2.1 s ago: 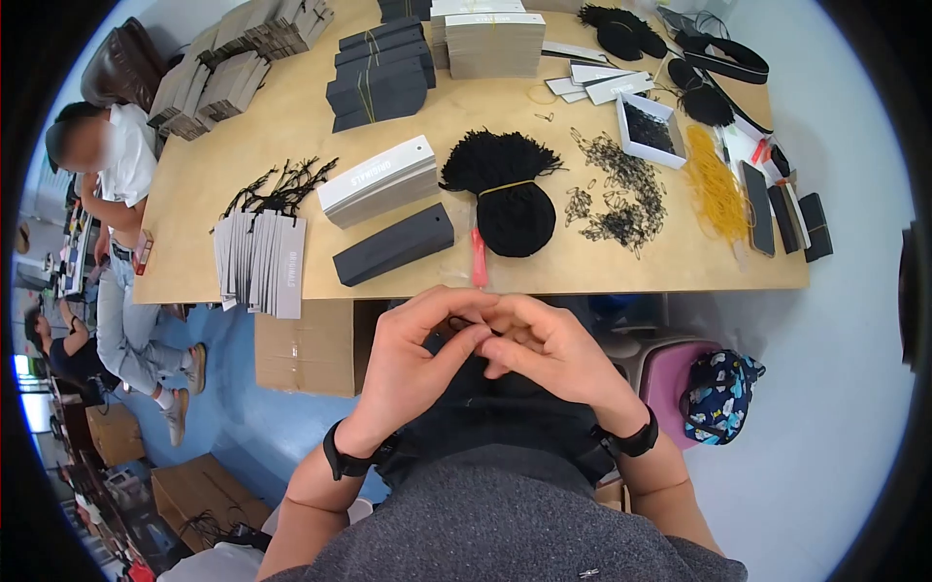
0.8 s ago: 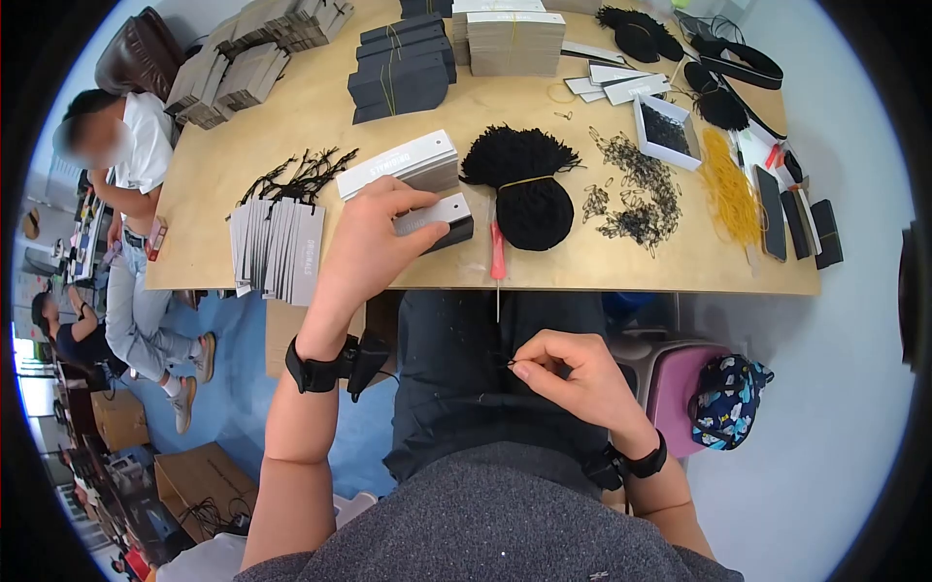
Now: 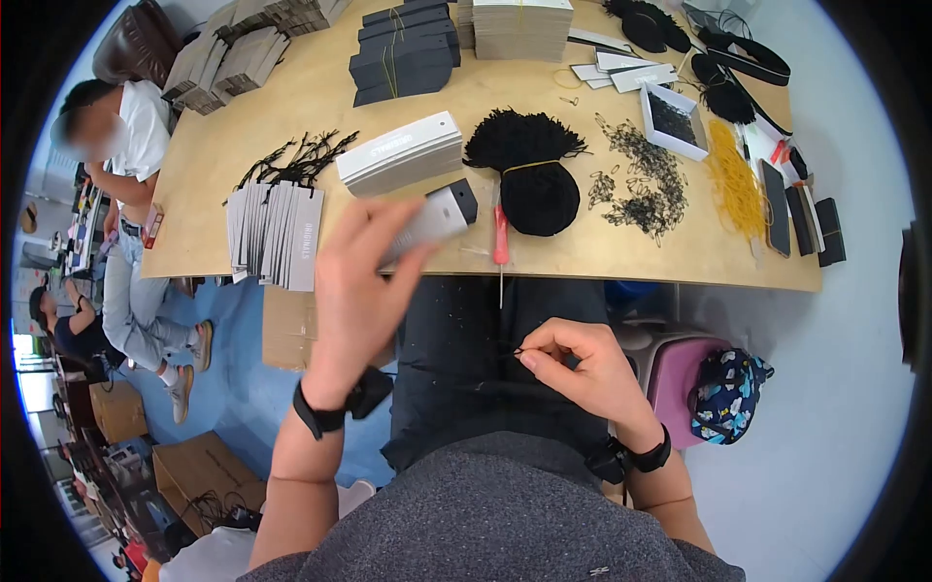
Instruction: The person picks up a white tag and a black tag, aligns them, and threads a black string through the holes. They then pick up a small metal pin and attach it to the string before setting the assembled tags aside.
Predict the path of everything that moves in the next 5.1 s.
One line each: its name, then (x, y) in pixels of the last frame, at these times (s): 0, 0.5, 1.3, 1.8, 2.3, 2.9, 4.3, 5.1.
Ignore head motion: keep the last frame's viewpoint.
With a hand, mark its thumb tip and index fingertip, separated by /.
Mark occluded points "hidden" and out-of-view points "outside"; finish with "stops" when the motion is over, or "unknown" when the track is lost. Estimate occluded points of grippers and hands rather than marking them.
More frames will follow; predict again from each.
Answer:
white paper tag: (419, 228) (417, 191) (415, 186) (468, 313) (476, 303) (459, 345) stops
black paper tag: (460, 196) (441, 211) (442, 208) hidden hidden hidden hidden hidden
black string: (511, 354) (521, 352) (514, 353) (532, 346) (507, 306) (493, 335) (489, 350) (526, 324)
left hand: (428, 252)/(423, 209) (433, 199)/(428, 174) (435, 199)/(430, 173) (480, 330)/(483, 294) (489, 311)/(487, 286) (470, 349)/(484, 332) (473, 343)/(489, 320) (474, 337)/(488, 306)
right hand: (526, 358)/(528, 356) (533, 356)/(535, 354) (526, 358)/(526, 355) (540, 353)/(541, 350) (521, 320)/(523, 317) (518, 340)/(515, 313) (489, 371)/(497, 354) (559, 321)/(567, 316)

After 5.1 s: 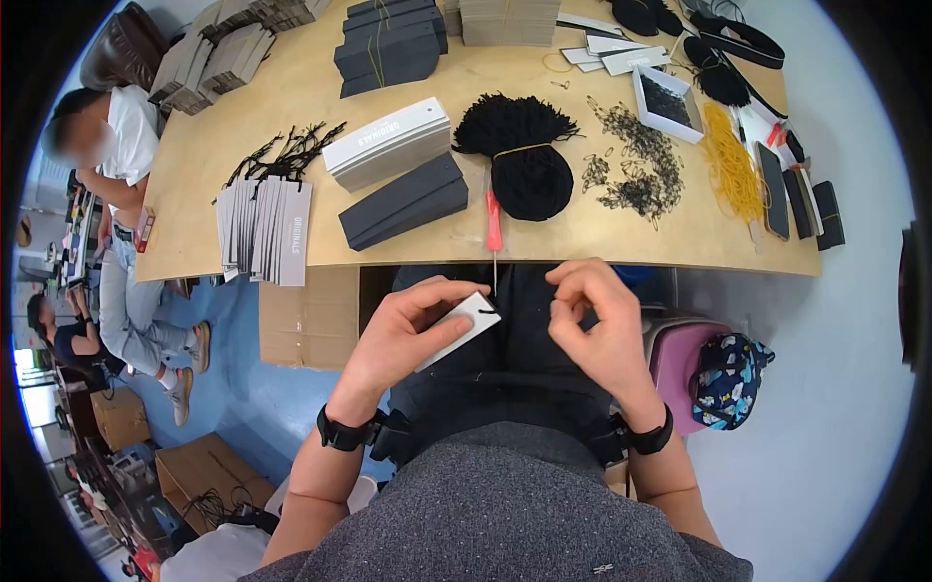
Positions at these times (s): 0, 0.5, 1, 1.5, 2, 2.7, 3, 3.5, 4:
white paper tag: (457, 329) (471, 358) (314, 211) (293, 217) (298, 234) stops
black string: (521, 311) (552, 317) (373, 133) (306, 153) (313, 149) stops
black string: hidden hidden hidden hidden hidden (527, 215) (533, 219) (493, 276) (521, 276)
left hand: (468, 327)/(482, 295) (470, 354)/(498, 323) (304, 205)/(307, 127) (280, 230)/(280, 180) (424, 289)/(439, 259) (508, 268)/(523, 250) (499, 249)/(514, 227) (500, 231)/(527, 234) (500, 275)/(518, 284)
right hand: (556, 308)/(563, 303) (611, 268)/(603, 274) (583, 277)/(559, 230) (558, 274)/(556, 254) (537, 228)/(543, 223) (541, 221)/(545, 214) (542, 228)/(549, 222) (482, 374)/(486, 368) (541, 290)/(549, 272)

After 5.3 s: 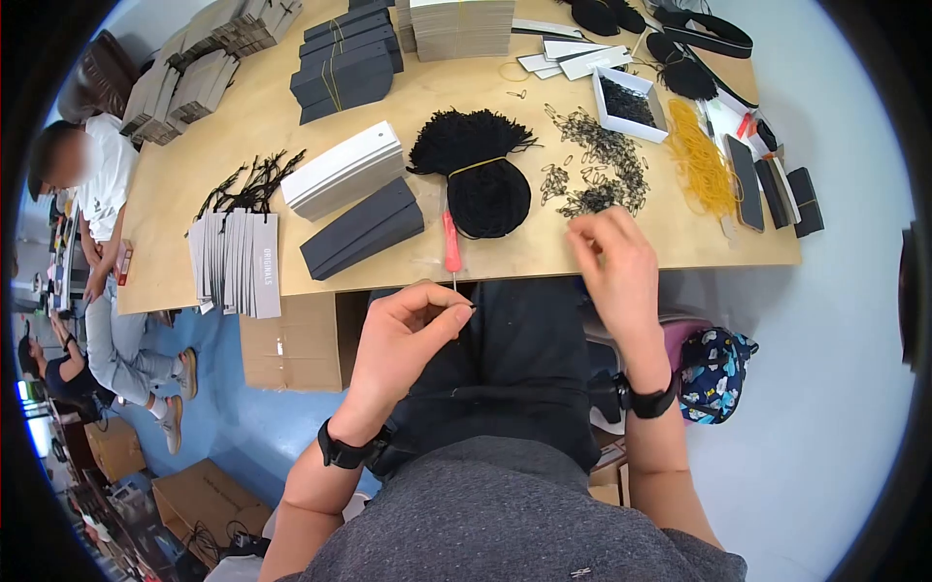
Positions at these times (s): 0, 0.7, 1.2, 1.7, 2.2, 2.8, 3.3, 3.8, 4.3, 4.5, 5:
black string: (472, 307) (476, 299) (477, 295) (474, 300) (474, 301) (472, 309) (475, 314) (469, 328) (466, 320) (464, 311) (466, 309)
small metal safety pin: hidden (564, 210) (507, 282) (480, 301) (475, 300) (472, 310) (475, 314) (468, 325) hidden hidden hidden
right hand: (575, 238)/(578, 233) (575, 217)/(578, 215) (516, 278)/(523, 259) (491, 290)/(500, 289) (490, 303)/(493, 298) (478, 321)/(487, 314) (484, 331)/(484, 307) (486, 334)/(477, 313) (482, 324)/(484, 313) (486, 318)/(488, 306) (472, 317)/(483, 310)

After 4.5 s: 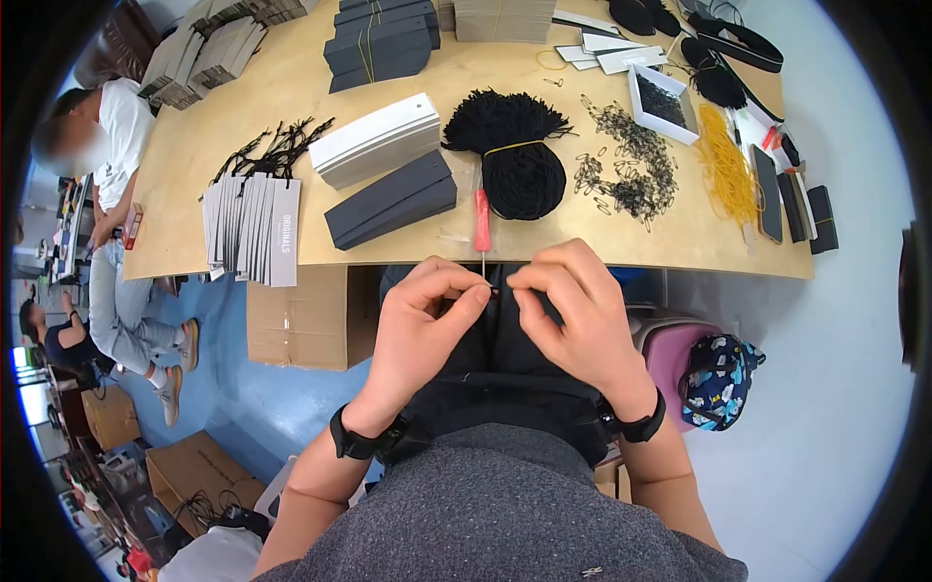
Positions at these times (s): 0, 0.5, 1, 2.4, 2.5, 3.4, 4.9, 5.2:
white paper tag: (371, 128) (371, 128) (371, 128) (381, 118) (368, 107) (447, 304) (449, 340) (438, 327)
black string: (495, 291) (498, 290) (518, 301) (506, 316) (504, 318) (546, 310) (481, 330) (461, 332)
left hand: (484, 293)/(483, 288) (488, 295)/(493, 282) (489, 312)/(506, 293) (395, 123)/(385, 104) (384, 124)/(373, 99) (453, 323)/(458, 283) (461, 345)/(472, 327) (444, 334)/(456, 318)
right hand: (517, 300)/(523, 287) (503, 298)/(516, 291) (524, 310)/(528, 301) (516, 316)/(518, 314) (515, 319)/(517, 317) (554, 317)/(553, 312) (498, 318)/(493, 311) (518, 335)/(518, 369)

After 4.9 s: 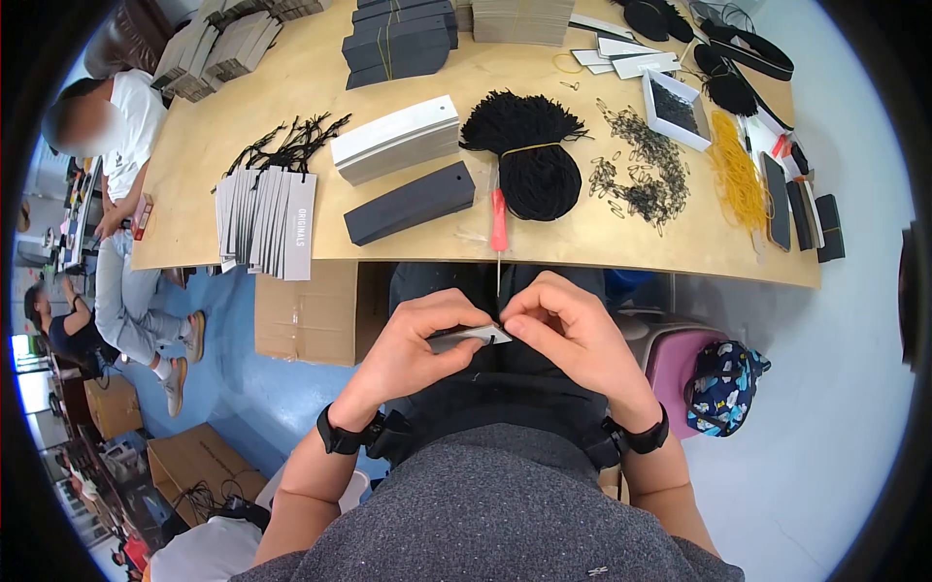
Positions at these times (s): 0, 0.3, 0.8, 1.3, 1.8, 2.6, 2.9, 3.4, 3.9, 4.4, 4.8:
white paper tag: (463, 338) (452, 324) (457, 324) (458, 346) (342, 217) (295, 221) stops
black string: (495, 329) (475, 330) (484, 338) (548, 324) (314, 130) (320, 138) (320, 138) (320, 138) (320, 138) hidden hidden
black string: hidden hidden hidden hidden hidden (528, 213) (532, 242) (517, 276) (514, 293) (536, 298) (525, 301)
left hand: (475, 343)/(487, 325) (458, 332)/(471, 316) (471, 333)/(484, 312) (465, 349)/(486, 311) (332, 205)/(331, 136) (273, 218)/(266, 173) (483, 283)/(507, 276) (517, 261)/(536, 266) (502, 278)/(520, 278) (527, 306)/(537, 303) (518, 302)/(523, 300)
right hand: (513, 317)/(508, 310) (533, 334)/(531, 368) (483, 355)/(485, 337) (612, 303)/(605, 312) (601, 273)/(562, 253) (543, 230)/(543, 216) (535, 277)/(534, 260) (512, 365)/(508, 346) (546, 331)/(552, 318) (542, 306)/(552, 295) (590, 263)/(597, 251)

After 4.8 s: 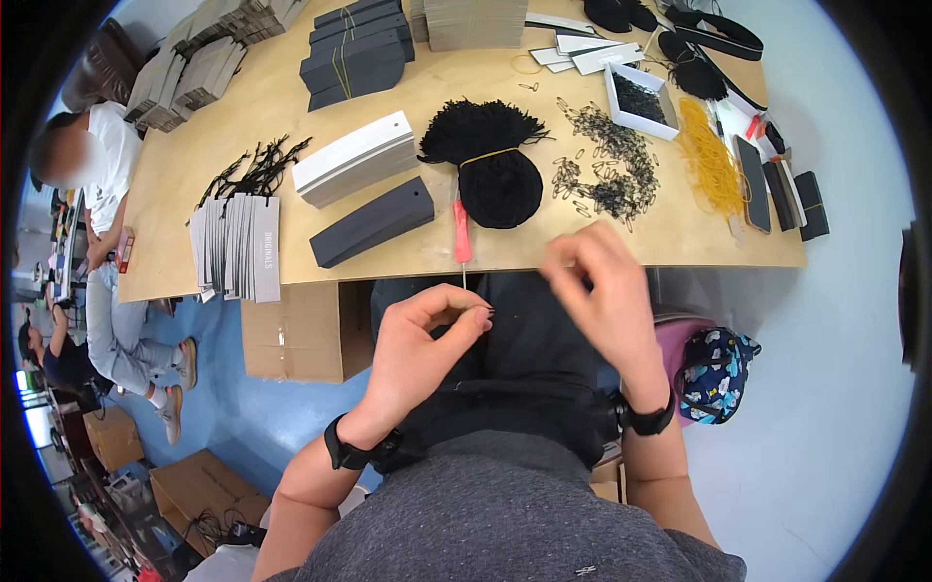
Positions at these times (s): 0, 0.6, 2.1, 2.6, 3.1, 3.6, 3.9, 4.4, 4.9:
black string: (491, 311) (487, 286) (480, 281) (483, 281) (474, 299) (490, 307) (487, 314) (486, 330) (483, 328)
small metal safety pin: hidden (582, 211) (489, 285) (490, 278) (471, 300) (481, 308) (488, 312) (485, 328) hidden
left hand: (483, 313)/(488, 310) (476, 284)/(482, 287) (467, 285)/(474, 278) (467, 285)/(475, 276) (458, 297)/(471, 289) (474, 320)/(481, 305) (478, 317)/(484, 306) (475, 319)/(486, 326) (479, 333)/(482, 333)
right hand: (554, 267)/(561, 255) (584, 228)/(589, 229) (503, 277)/(493, 300) (496, 291)/(505, 271) (509, 289)/(515, 277) (492, 320)/(502, 313) (493, 322)/(501, 306) (504, 332)/(496, 314) (496, 330)/(501, 320)

